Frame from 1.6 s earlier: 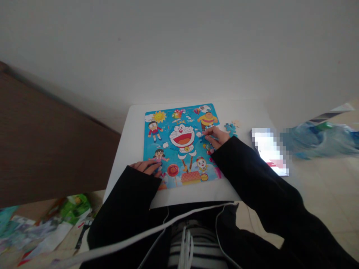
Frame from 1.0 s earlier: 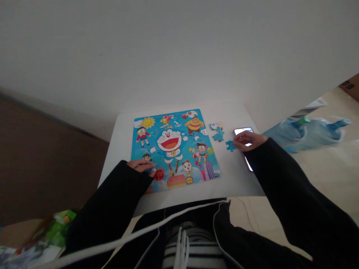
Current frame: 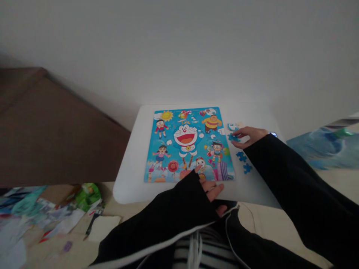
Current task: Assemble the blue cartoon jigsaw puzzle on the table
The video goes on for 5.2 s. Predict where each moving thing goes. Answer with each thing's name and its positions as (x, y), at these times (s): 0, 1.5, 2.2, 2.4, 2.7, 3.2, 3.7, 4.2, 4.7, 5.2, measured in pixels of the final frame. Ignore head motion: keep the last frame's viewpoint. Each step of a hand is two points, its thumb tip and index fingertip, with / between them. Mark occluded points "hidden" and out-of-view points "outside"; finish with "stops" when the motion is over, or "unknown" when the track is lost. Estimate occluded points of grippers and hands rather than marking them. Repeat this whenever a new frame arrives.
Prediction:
blue puzzle piece with white patch: (234, 137) (170, 145) stops
left hand: (217, 204)/(216, 185) (166, 163)/(165, 153) (170, 164)/(169, 153) (169, 164)/(168, 154) (169, 163)/(168, 154) (171, 163)/(169, 153) (171, 163)/(169, 155) (170, 161)/(170, 155) (173, 162)/(172, 151) (173, 159)/(171, 149)
right hand: (232, 141)/(231, 135) (172, 146)/(170, 142) (172, 145)/(169, 143) (172, 144)/(170, 143) (171, 146)/(170, 145) (172, 148)/(172, 148) (174, 153)/(172, 150) (174, 157)/(173, 156) (218, 166)/(211, 161) (250, 171)/(252, 165)

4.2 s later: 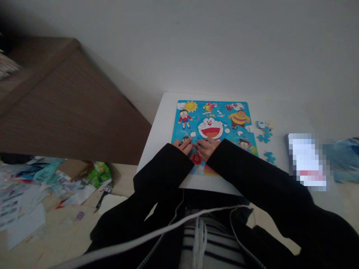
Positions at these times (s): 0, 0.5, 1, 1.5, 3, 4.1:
blue puzzle piece: hidden hidden (276, 169) (277, 163) (208, 142) hidden
right hand: (197, 148)/(195, 148) (251, 163)/(242, 156) (280, 173)/(282, 167) (270, 157)/(273, 148) (205, 144)/(203, 139) (224, 130)/(221, 127)

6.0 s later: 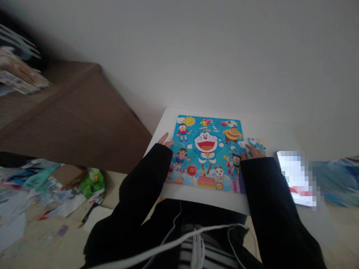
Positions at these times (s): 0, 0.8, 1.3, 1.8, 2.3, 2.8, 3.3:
left hand: (171, 142)/(169, 131) (181, 139)/(178, 133) (181, 138)/(178, 133) (185, 140)/(182, 135) (177, 140)/(174, 137) (192, 159)/(190, 146) (193, 162)/(191, 146)
right hand: (242, 152)/(245, 144) (249, 150)/(250, 144) (226, 144)/(225, 135) (200, 147)/(201, 137) (203, 146)/(200, 138) (198, 152)/(198, 144) (197, 154)/(193, 148)

